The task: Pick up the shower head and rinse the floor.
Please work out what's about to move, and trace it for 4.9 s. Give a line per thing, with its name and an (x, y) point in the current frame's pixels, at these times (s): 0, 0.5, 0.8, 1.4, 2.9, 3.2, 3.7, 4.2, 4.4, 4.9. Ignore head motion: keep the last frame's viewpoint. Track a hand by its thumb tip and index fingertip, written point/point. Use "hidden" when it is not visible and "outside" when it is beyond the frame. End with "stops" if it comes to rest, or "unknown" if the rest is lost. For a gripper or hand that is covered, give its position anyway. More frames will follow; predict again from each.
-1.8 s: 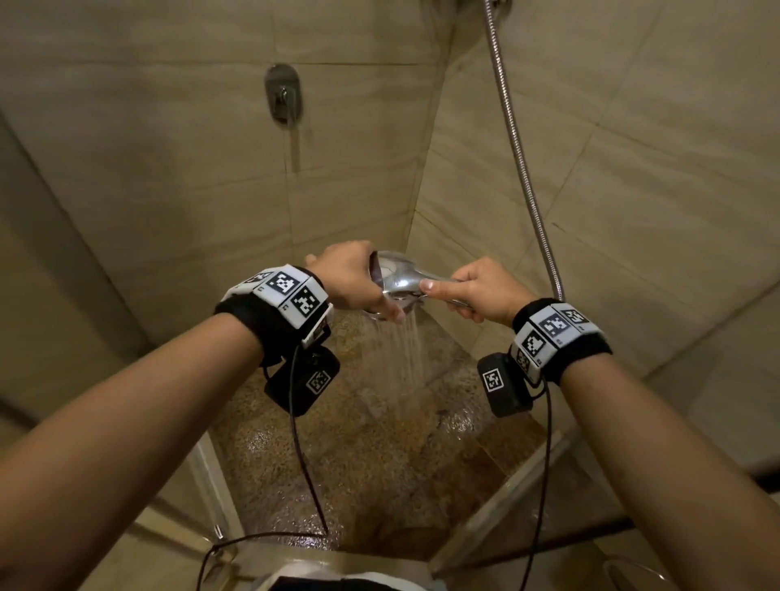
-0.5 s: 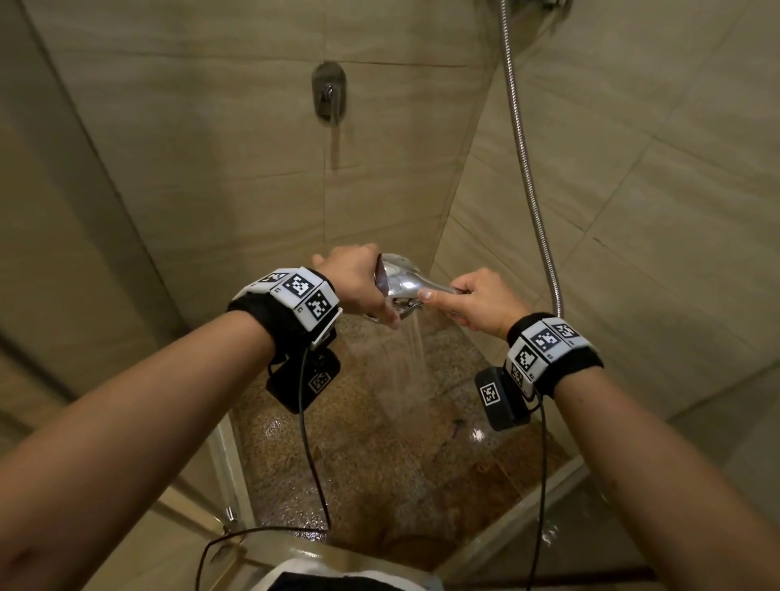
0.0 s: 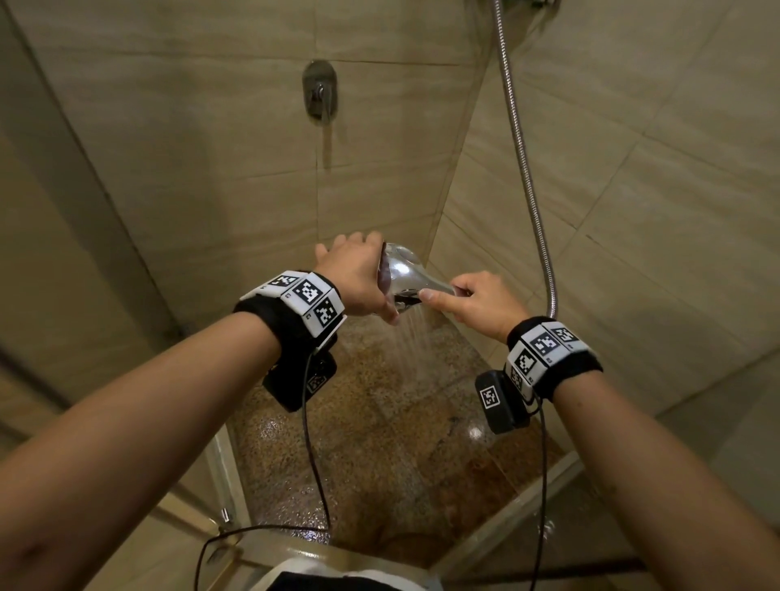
chrome handheld shower head: (403, 275) (373, 266) (344, 282) (328, 261) (252, 260) (270, 245) (312, 239) (340, 237) (348, 243) (349, 256)
left hand: (407, 321)/(384, 260) (373, 312)/(352, 243) (350, 321)/(324, 279) (336, 306)/(312, 237) (249, 308)/(232, 239) (262, 294)/(251, 225) (301, 286)/(298, 209) (330, 284)/(328, 205) (343, 291)/(336, 212) (350, 300)/(324, 245)
right hand: (420, 291)/(460, 308) (393, 283)/(425, 306) (366, 282)/(396, 314) (351, 275)/(385, 304) (265, 274)/(302, 312) (282, 266)/(315, 304) (324, 259)/(348, 302) (355, 259)/(379, 305) (364, 265)/(387, 310) (371, 268)/(384, 309)

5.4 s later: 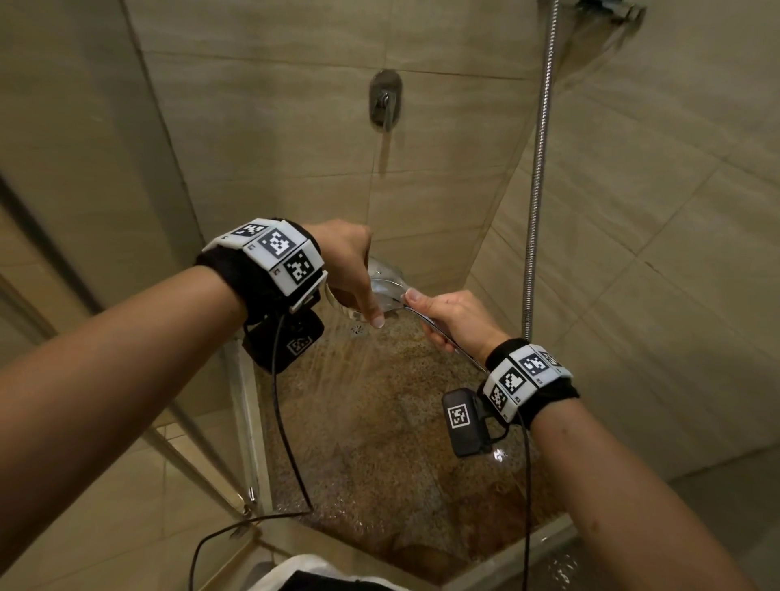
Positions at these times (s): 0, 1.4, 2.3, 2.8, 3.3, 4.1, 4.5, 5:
chrome handheld shower head: (384, 285) (400, 308) (384, 284) (374, 259) (379, 247) (404, 259) (426, 301) (437, 278)
left hand: (386, 322)/(358, 280) (401, 350)/(403, 286) (387, 326)/(386, 257) (370, 295)/(380, 231) (373, 290)/(390, 216) (402, 302)/(410, 232) (432, 332)/(419, 280) (439, 325)/(432, 257)
right hand: (406, 290)/(428, 336) (419, 310)/(445, 344) (401, 287)/(431, 325) (392, 266)/(411, 315) (399, 262)/(414, 309) (424, 267)/(446, 312) (441, 293)/(477, 330) (450, 283)/(493, 306)

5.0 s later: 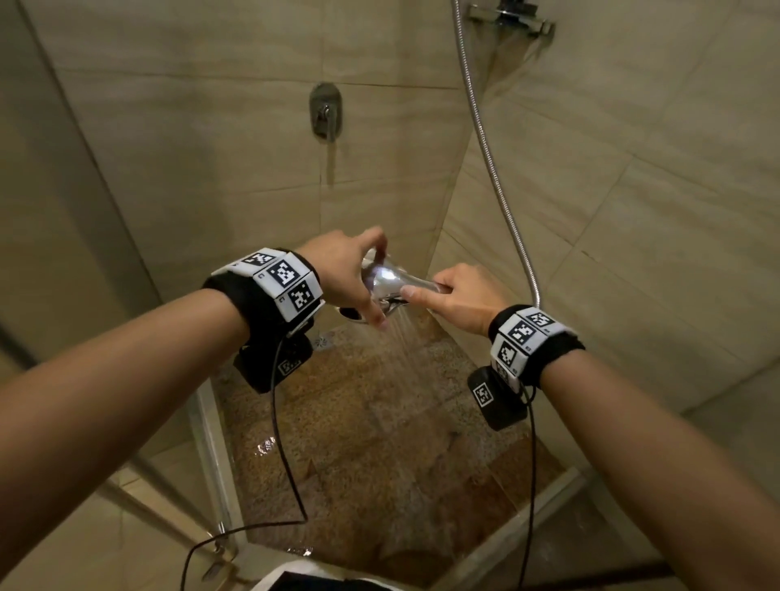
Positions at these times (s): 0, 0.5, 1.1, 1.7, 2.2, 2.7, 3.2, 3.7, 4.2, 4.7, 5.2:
chrome handheld shower head: (388, 283) (362, 267) (410, 236) (408, 227) (394, 226) (408, 231) (419, 237) (396, 219) (418, 224) (420, 226) (414, 227)
left hand: (393, 328)/(381, 263) (360, 312)/(355, 242) (404, 287)/(402, 206) (394, 272)/(403, 191) (384, 267)/(397, 185) (397, 268)/(400, 199) (405, 280)/(416, 201) (387, 254)/(397, 176) (406, 263)/(413, 189) (404, 264)/(415, 190) (398, 265)/(408, 193)
right hand: (400, 286)/(444, 305) (373, 278)/(417, 298) (420, 246)/(469, 267) (418, 242)/(466, 265) (408, 243)/(448, 271) (420, 245)/(469, 270) (427, 247)/(474, 277) (409, 233)/(458, 264) (431, 242)/(480, 269) (433, 245)/(481, 273) (425, 248)/(475, 273)

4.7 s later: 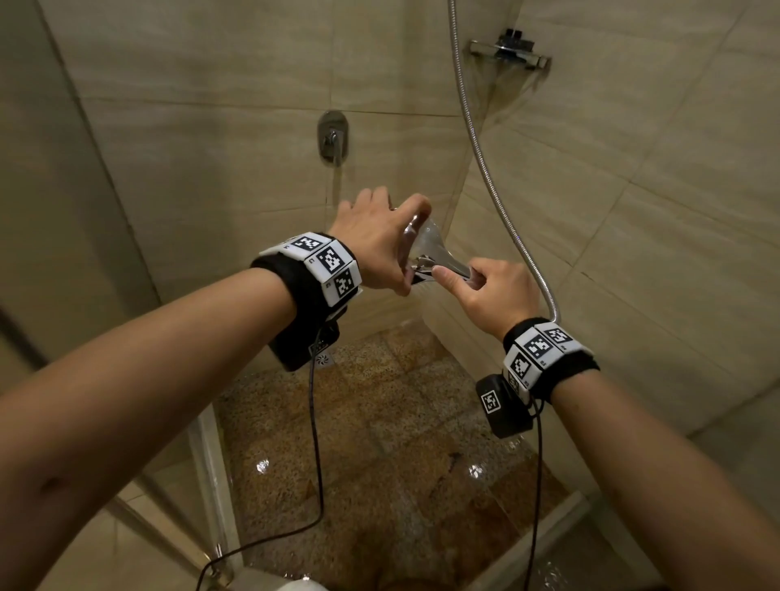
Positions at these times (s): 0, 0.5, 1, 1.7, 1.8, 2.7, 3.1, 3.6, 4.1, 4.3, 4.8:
chrome handheld shower head: (425, 250) (419, 250) (410, 254) (407, 257) (406, 258) (399, 276) (395, 281) (383, 304) (376, 273) (380, 269) (395, 267)
left hand: (410, 286)/(421, 216) (404, 287)/(413, 219) (401, 298)/(407, 220) (408, 294)/(404, 226) (407, 297)/(401, 233) (393, 315)/(393, 244) (391, 317)/(383, 260) (378, 336)/(374, 288) (366, 311)/(373, 246) (371, 306)/(378, 240) (389, 304)/(390, 242)
right hand: (437, 268)/(483, 294) (430, 270)/(477, 295) (424, 273)/(462, 302) (423, 269)/(436, 314) (424, 269)/(437, 315) (411, 283)/(442, 323) (406, 285)/(437, 325) (392, 299)/(429, 334) (385, 281)/(418, 318) (391, 278)/(422, 317) (407, 274)/(435, 319)

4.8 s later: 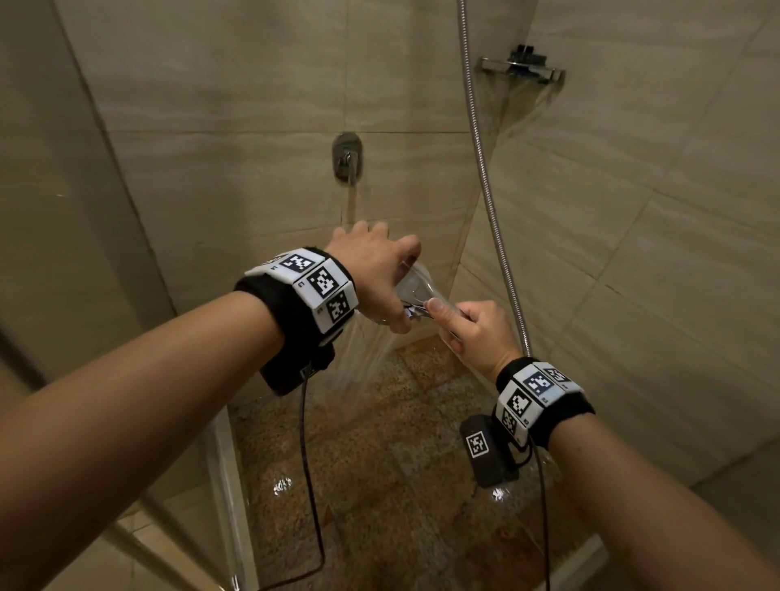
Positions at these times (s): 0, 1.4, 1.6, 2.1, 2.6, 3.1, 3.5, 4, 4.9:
chrome handheld shower head: (414, 289) (469, 273) (468, 271) (468, 274) (467, 281) (459, 297) (453, 315) (443, 327) (456, 353)
left hand: (409, 329)/(409, 263) (461, 314)/(466, 234) (458, 314)/(463, 234) (458, 319)/(463, 234) (460, 326)/(458, 250) (456, 339)/(450, 269) (453, 359)/(441, 291) (443, 370)/(432, 302) (458, 388)/(450, 329)
right hand: (427, 297)/(458, 342) (484, 291)/(528, 317) (480, 290)/(526, 317) (480, 291)/(527, 319) (481, 294)/(528, 322) (474, 305)/(522, 327) (465, 319)/(510, 343) (453, 330)/(495, 352) (468, 347)/(511, 376)

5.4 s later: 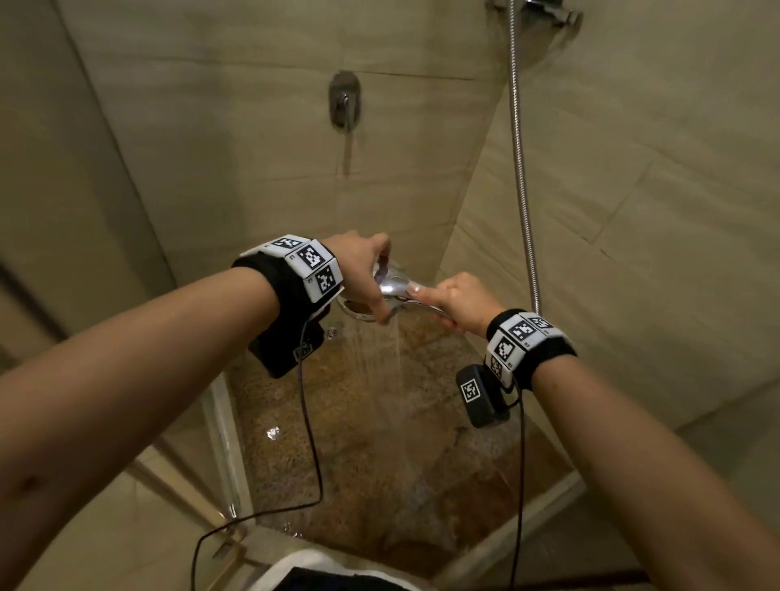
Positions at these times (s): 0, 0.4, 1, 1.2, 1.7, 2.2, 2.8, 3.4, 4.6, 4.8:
chrome handheld shower head: (392, 288) (320, 282) (285, 256) (289, 250) (356, 247) (390, 249) (391, 270) (407, 276) (384, 180) (381, 161)
left hand: (391, 324)/(383, 266) (318, 317)/(304, 263) (281, 300)/(266, 229) (281, 293)/(268, 223) (345, 291)/(340, 220) (376, 294)/(374, 226) (377, 312)/(371, 249) (409, 316)/(396, 243) (388, 204)/(380, 154) (384, 177)/(377, 140)
right hand: (404, 284)/(441, 317) (334, 277)/(365, 312) (301, 261)/(332, 300) (306, 257)/(334, 298) (369, 257)/(396, 294) (401, 262)/(441, 288) (403, 276)/(442, 304) (426, 284)/(459, 306) (399, 188)/(414, 217) (394, 168)/(406, 193)

